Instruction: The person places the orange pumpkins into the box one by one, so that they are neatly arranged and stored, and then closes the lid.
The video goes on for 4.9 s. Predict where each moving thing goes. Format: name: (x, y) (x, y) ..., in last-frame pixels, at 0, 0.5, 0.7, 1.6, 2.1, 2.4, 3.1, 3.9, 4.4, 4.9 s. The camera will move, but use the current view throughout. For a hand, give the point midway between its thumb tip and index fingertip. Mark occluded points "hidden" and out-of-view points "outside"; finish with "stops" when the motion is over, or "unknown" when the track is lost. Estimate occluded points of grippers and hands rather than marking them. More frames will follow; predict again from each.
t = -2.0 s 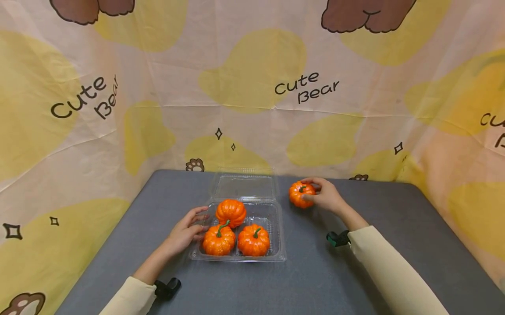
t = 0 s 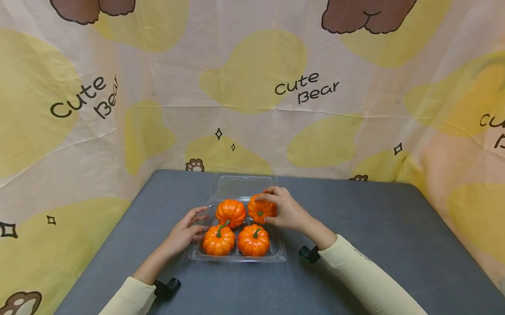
right hand: (257, 212) (257, 213) (258, 211) (265, 203) (276, 195) (276, 196) (275, 197) (276, 191) (276, 187) (278, 185)

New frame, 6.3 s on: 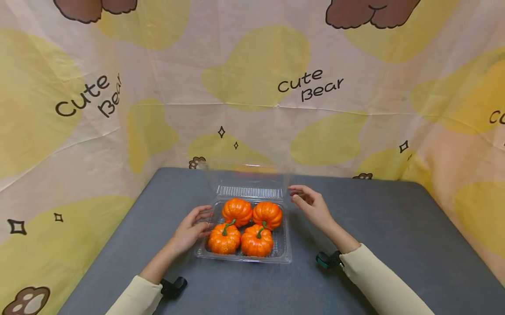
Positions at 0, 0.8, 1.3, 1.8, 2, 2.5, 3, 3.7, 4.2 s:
clear plastic box with hinged lid: (246, 218) (246, 227) stops
left hand: (206, 214) (197, 219) (198, 234) (199, 241) stops
right hand: (288, 193) (288, 216) (286, 226) (286, 245) (286, 248) stops

